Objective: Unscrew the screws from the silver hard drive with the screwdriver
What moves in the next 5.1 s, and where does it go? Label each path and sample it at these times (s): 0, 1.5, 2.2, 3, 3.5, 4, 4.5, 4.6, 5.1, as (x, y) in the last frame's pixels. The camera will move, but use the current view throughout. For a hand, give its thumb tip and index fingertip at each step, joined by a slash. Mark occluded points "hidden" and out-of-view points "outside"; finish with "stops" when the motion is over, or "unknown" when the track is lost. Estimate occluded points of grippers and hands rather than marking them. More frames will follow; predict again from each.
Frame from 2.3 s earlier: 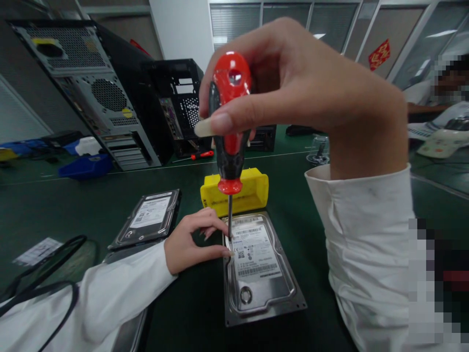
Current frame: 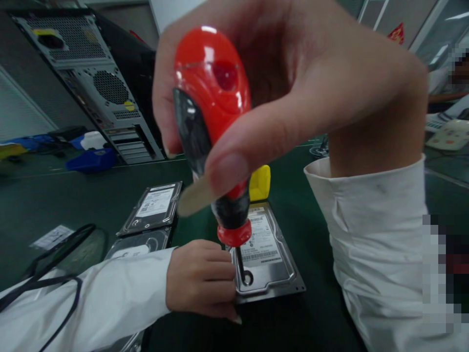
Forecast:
left hand: (240, 316)/(221, 297) (248, 310)/(228, 293) (246, 318)/(223, 298) (247, 316)/(224, 302) (250, 319)/(223, 300) (244, 319)/(225, 291) (239, 327)/(223, 290) (239, 328)/(224, 289) (234, 336)/(222, 287)

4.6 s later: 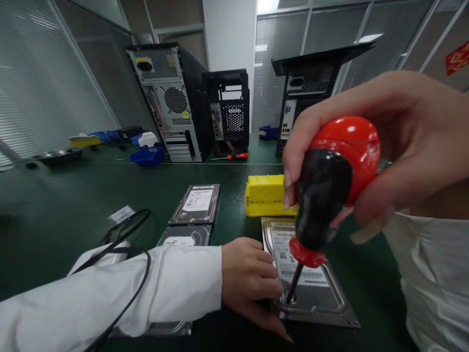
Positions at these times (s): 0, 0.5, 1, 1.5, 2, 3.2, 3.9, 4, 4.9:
left hand: (289, 343)/(268, 298) (286, 350)/(266, 295) outside/(277, 299) outside/(279, 304) (304, 351)/(276, 304) (300, 342)/(278, 317) (279, 342)/(270, 300) (278, 340)/(275, 303) (276, 335)/(281, 321)

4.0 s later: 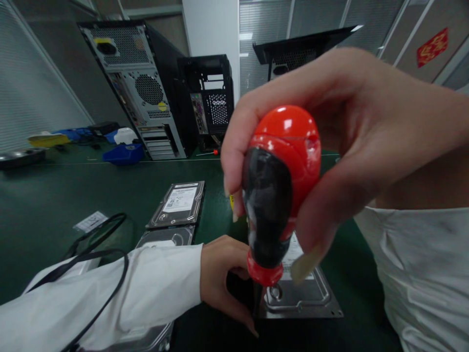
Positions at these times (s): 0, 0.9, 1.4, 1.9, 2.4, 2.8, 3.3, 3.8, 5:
left hand: (257, 338)/(255, 301) (255, 333)/(260, 319) (252, 330)/(258, 316) (247, 329)/(253, 315) (254, 329)/(259, 315) (250, 325)/(255, 314) (253, 327)/(258, 311) (256, 328)/(258, 316) (249, 320)/(257, 312)

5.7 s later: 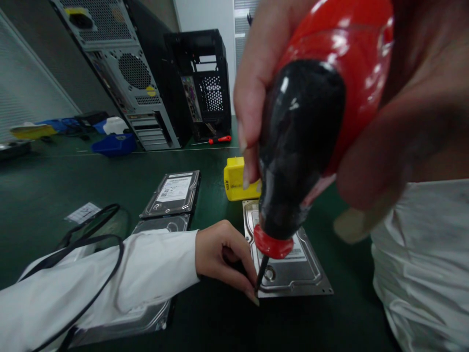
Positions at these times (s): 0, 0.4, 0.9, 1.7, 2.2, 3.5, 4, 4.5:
left hand: (252, 297)/(258, 292) (253, 296)/(259, 297) (254, 302)/(259, 295) (256, 304)/(262, 292) (260, 303)/(262, 291) (257, 306)/(265, 293) (255, 305)/(269, 293) (260, 305)/(270, 295)

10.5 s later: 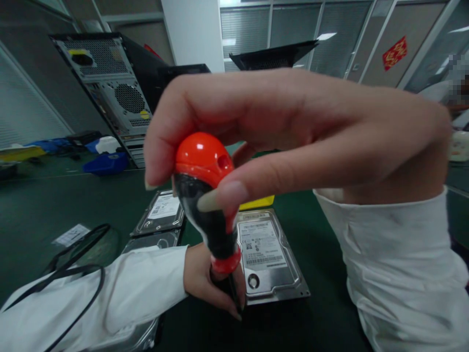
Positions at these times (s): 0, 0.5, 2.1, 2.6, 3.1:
left hand: (235, 316)/(244, 309) (235, 318)/(242, 313) (226, 330)/(246, 300) (223, 339)/(245, 301) (223, 344)/(244, 304)

